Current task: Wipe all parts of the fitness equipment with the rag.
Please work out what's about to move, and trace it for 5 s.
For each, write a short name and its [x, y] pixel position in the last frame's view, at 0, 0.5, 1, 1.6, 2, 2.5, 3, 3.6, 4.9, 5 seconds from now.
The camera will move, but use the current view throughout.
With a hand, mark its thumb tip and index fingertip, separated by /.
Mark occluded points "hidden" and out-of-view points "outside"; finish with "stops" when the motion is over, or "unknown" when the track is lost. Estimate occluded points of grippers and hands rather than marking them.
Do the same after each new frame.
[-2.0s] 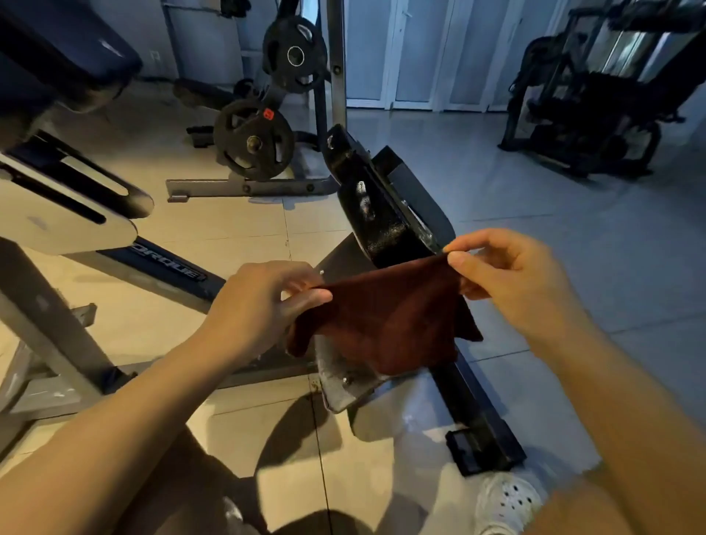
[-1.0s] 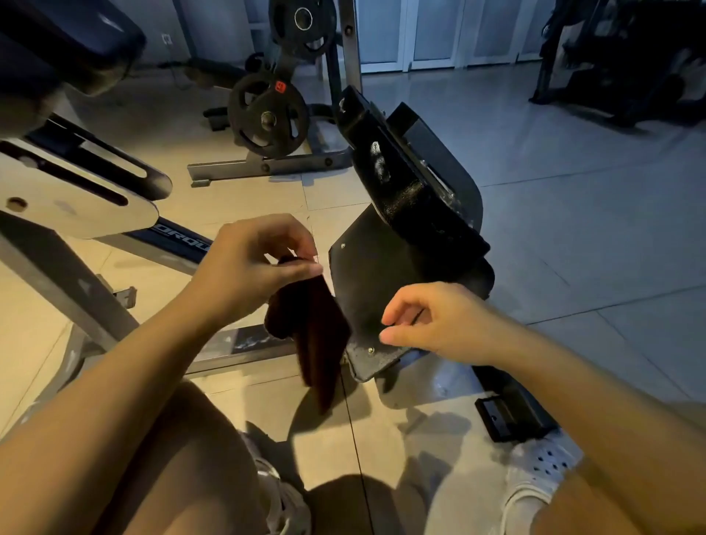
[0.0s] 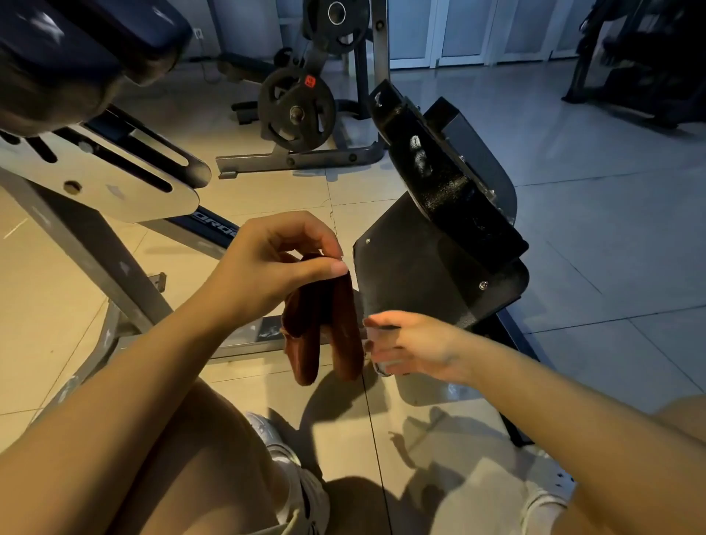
dark red rag: [320, 320] [328, 333] [357, 305] [435, 286] [448, 296] [443, 320] [431, 307] [435, 301] [380, 310] [374, 284]
left hand: [347, 261]/[347, 249] [301, 255]/[299, 245] [299, 272]/[290, 264] [388, 269]/[377, 264] [368, 289]/[356, 279] [356, 270]/[354, 277] [338, 256]/[349, 257] [356, 263]/[347, 272] [324, 271]/[329, 265] [321, 240]/[328, 231]
right hand: [367, 339]/[360, 324] [370, 323]/[357, 309] [430, 238]/[422, 229] [534, 191]/[534, 175] [549, 223]/[540, 196] [557, 248]/[553, 236] [535, 265]/[540, 237] [561, 241]/[558, 235] [390, 245]/[379, 238] [393, 235]/[382, 232]

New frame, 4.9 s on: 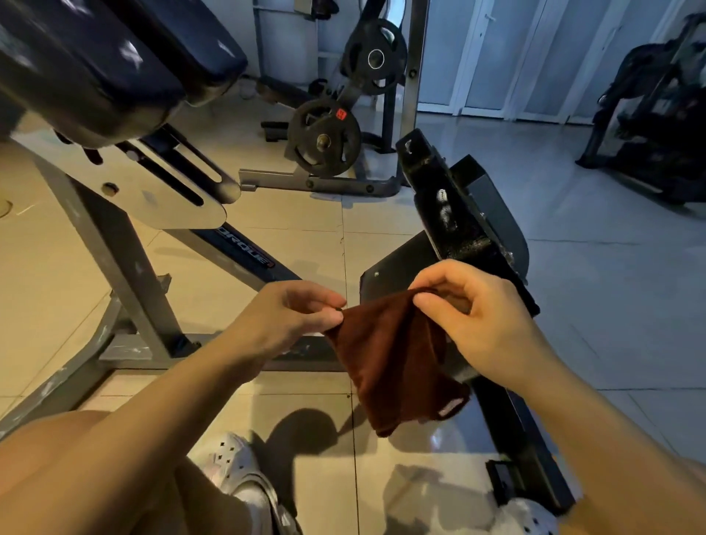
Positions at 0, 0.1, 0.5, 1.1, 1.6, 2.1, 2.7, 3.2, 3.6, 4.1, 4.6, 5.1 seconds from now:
dark red rag: [395, 359] [392, 332] [461, 218] [445, 228] [437, 188] [461, 218] [441, 209] [448, 204] [433, 216] [445, 211] [451, 204] [441, 197]
left hand: [343, 310]/[349, 305] [344, 279]/[353, 272] [453, 200]/[447, 180] [422, 205]/[436, 204] [459, 188]/[461, 174] [479, 224]/[471, 196] [444, 179]/[452, 174] [463, 218]/[480, 201] [437, 175]/[444, 181] [470, 222]/[475, 194] [469, 222]/[474, 201] [446, 183]/[449, 167]
right hand: [414, 296]/[404, 290] [418, 288]/[408, 283] [474, 231]/[471, 224] [474, 245]/[462, 228] [519, 234]/[498, 225] [527, 233]/[501, 230] [525, 239]/[504, 233] [521, 241]/[504, 235] [526, 239]/[505, 233] stops

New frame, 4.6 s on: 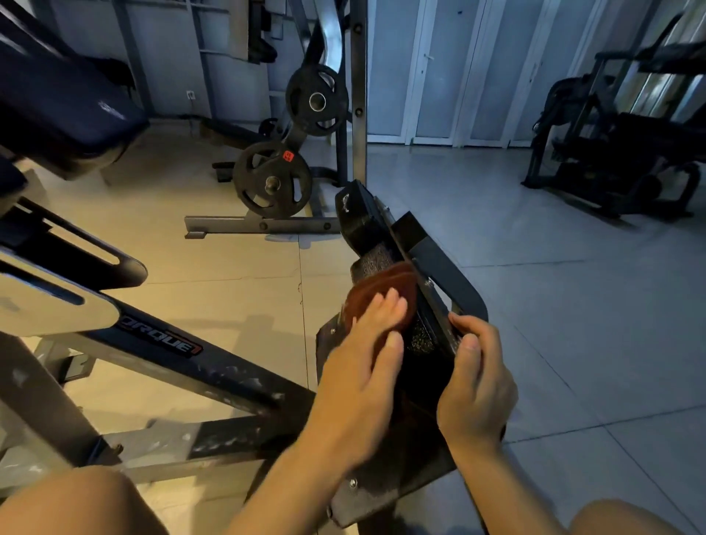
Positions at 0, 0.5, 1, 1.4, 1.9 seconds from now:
dark red rag: [382, 298] [377, 273] [399, 327] [378, 308] [377, 375]
left hand: [404, 324]/[410, 289] [379, 259]/[384, 236] [431, 386]/[436, 325] [369, 275]/[371, 265] [383, 374]/[387, 333]
right hand: [479, 335]/[456, 317] [478, 336]/[453, 318] [477, 337]/[456, 313] [479, 335]/[447, 309] [412, 327]/[393, 285]

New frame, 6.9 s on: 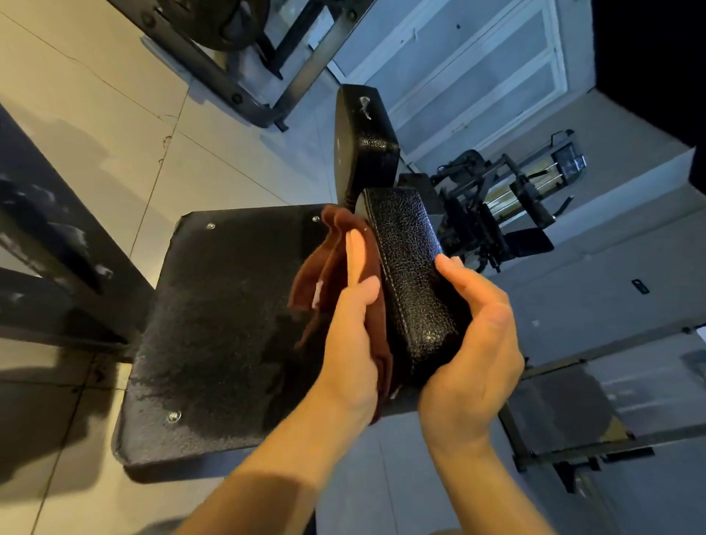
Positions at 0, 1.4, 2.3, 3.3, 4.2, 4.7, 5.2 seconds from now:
dark red rag: [344, 292] outside [460, 320] [437, 351] [372, 281] [416, 336] [483, 347]
left hand: [398, 283]/[402, 246] [281, 489]/[368, 480] [471, 321]/[455, 267] [501, 282]/[456, 260] [444, 212]/[430, 174] [471, 251]/[468, 219] [488, 343]/[515, 299]
right hand: [498, 308]/[453, 264] outside [478, 262]/[487, 272] [494, 331]/[455, 285] [488, 332]/[456, 286] [483, 332]/[450, 291] [491, 330]/[467, 291]

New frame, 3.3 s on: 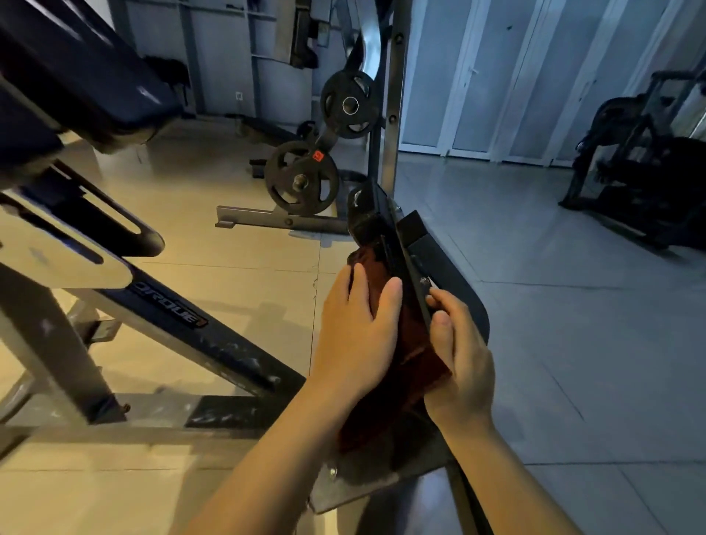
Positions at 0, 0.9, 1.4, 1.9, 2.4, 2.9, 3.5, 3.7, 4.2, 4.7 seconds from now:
dark red rag: [399, 347] [370, 316] [375, 342] [381, 329] [384, 348] [397, 391] [394, 433] [403, 419] [369, 437] [358, 345]
left hand: [402, 274]/[397, 272] [386, 242]/[380, 221] [376, 265]/[385, 241] [383, 325]/[397, 284] [402, 349]/[378, 294] [445, 403]/[420, 370] [435, 413]/[387, 374] [453, 414]/[414, 384] [337, 429]/[337, 392] [343, 339]/[354, 303]
right hand: [445, 312]/[427, 288] [444, 315]/[427, 288] [449, 316]/[425, 294] [452, 311]/[427, 289] [486, 315]/[446, 284] [468, 326]/[425, 291] [466, 322]/[424, 296] [472, 323]/[425, 296] [409, 376]/[415, 312] [375, 332]/[361, 313]

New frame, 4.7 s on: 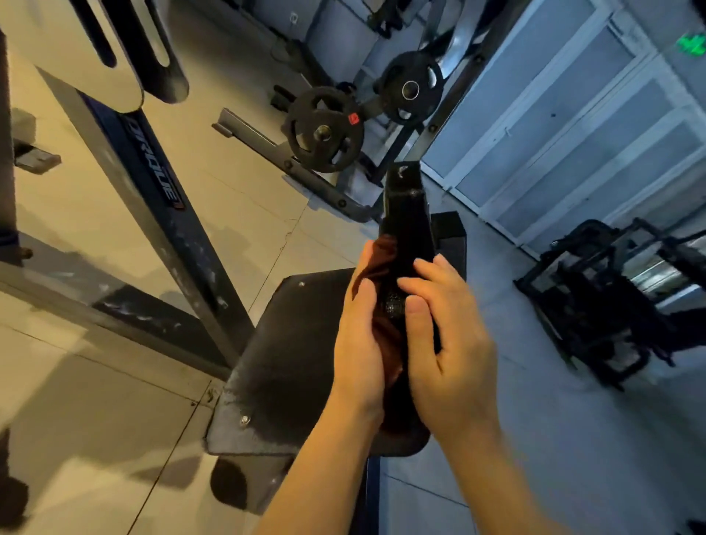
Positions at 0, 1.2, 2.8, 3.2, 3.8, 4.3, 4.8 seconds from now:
dark red rag: [382, 303] [382, 299] [383, 292] [378, 303] [393, 412] [369, 320] [358, 273]
left hand: [378, 289]/[392, 262] [371, 249]/[387, 249] [370, 252]/[384, 239] [375, 293]/[394, 290] [385, 355]/[412, 360] [370, 279]/[381, 266] [375, 228]/[371, 211]
right hand: [416, 298]/[400, 274] [406, 257]/[414, 255] [400, 258]/[390, 240] unknown

